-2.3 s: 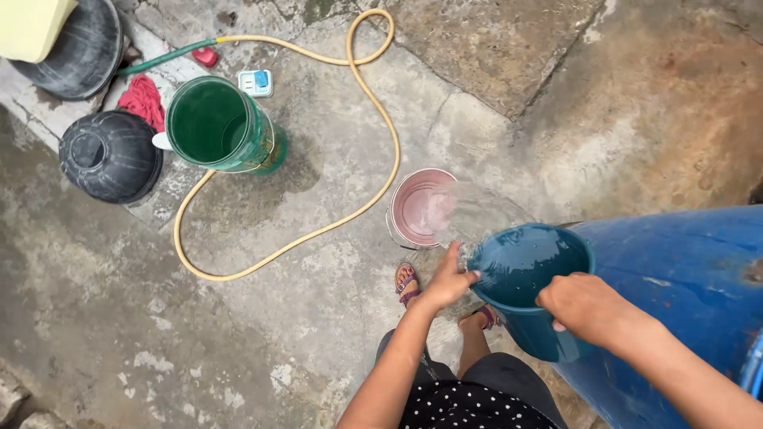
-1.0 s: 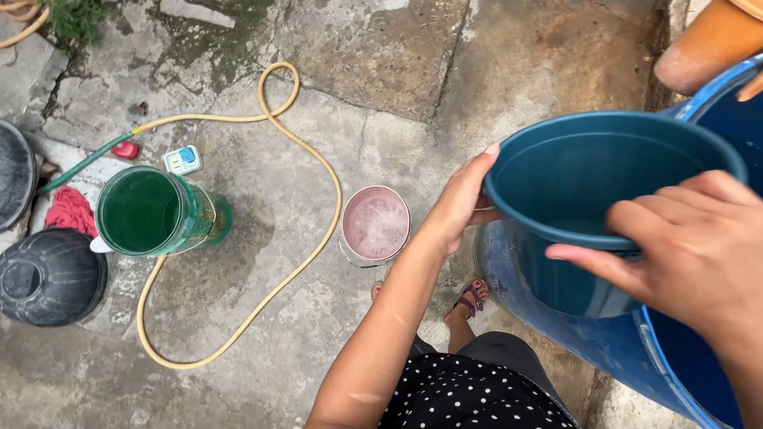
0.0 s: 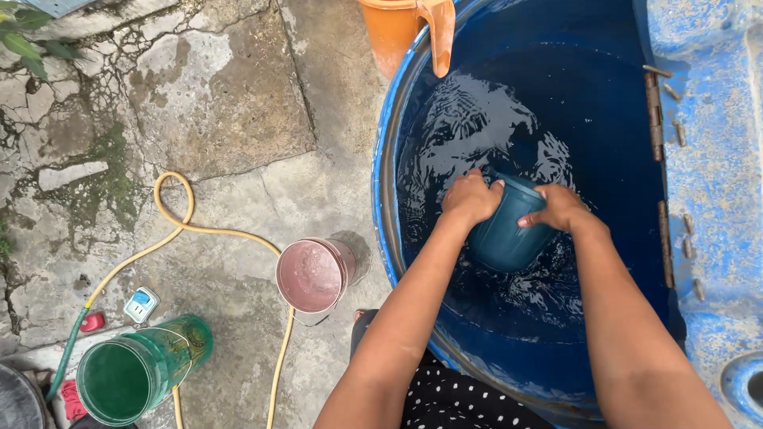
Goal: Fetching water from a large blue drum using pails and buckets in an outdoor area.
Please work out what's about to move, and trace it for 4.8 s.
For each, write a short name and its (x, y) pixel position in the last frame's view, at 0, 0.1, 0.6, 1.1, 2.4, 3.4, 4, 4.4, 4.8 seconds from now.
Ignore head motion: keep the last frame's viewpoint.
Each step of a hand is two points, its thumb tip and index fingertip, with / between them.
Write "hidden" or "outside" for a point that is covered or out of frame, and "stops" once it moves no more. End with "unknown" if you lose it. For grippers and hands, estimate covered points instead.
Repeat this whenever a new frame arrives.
small teal pail: (513, 226) (506, 215) (510, 184) (552, 191) (387, 318) (392, 226) (367, 262) stops
pink bucket with wire handle: (316, 274) (316, 274) (316, 274) (316, 274) (316, 274) (316, 274) (315, 297) (316, 349) outside
left hand: (501, 186)/(477, 181) (497, 185)/(473, 179) (489, 188)/(464, 179) (478, 170)/(475, 143) (357, 349)/(348, 336) (367, 349)/(360, 343) (346, 322)/(345, 320) (352, 360)/(352, 355) outside
right hand: (523, 229)/(526, 206) (521, 236)/(525, 216) (508, 234)/(503, 234) (560, 259)/(546, 257) (407, 335)/(406, 319) (411, 250)/(416, 243) (363, 311)/(359, 302) (348, 336)/(349, 326) outside

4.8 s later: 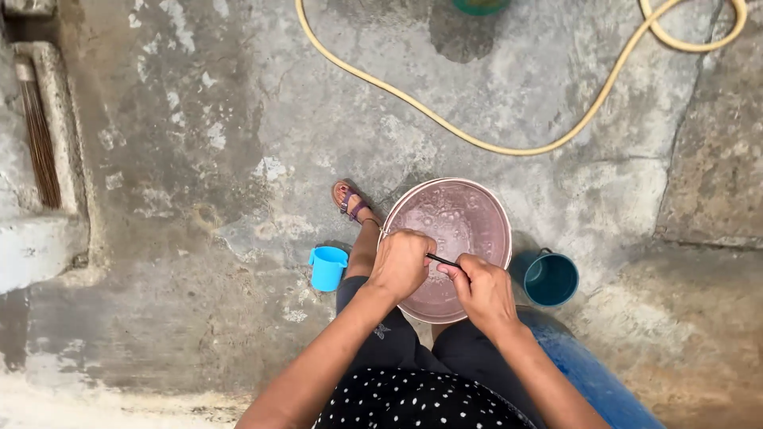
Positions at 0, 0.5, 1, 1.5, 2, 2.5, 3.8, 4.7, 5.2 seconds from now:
pink bucket with wire handle: (446, 249) (258, 146) outside outside outside outside outside outside outside
left hand: (424, 265)/(425, 264) (286, 168)/(280, 162) outside outside outside outside outside outside outside
right hand: (443, 270)/(462, 277) (291, 177)/(306, 175) outside outside outside outside outside outside outside

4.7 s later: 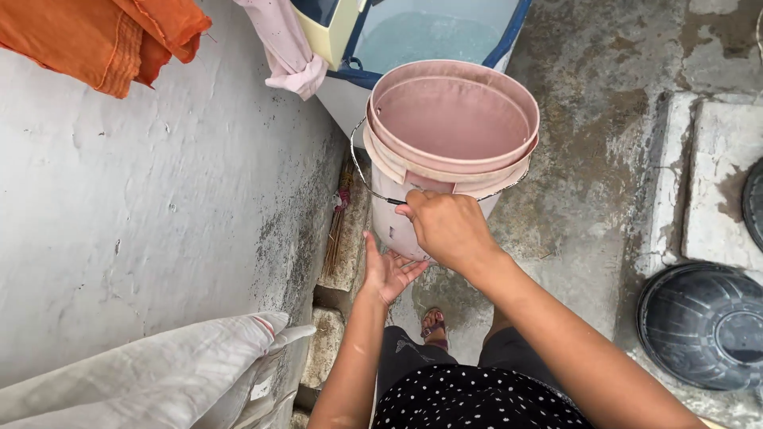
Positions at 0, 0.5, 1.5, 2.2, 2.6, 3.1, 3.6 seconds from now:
pink bucket with wire handle: (444, 155) (538, 296) outside outside outside outside outside
left hand: (366, 233)/(408, 243) (437, 270)/(446, 282) outside outside outside outside outside
right hand: (402, 210)/(417, 209) (522, 373)/(524, 374) outside outside outside outside outside

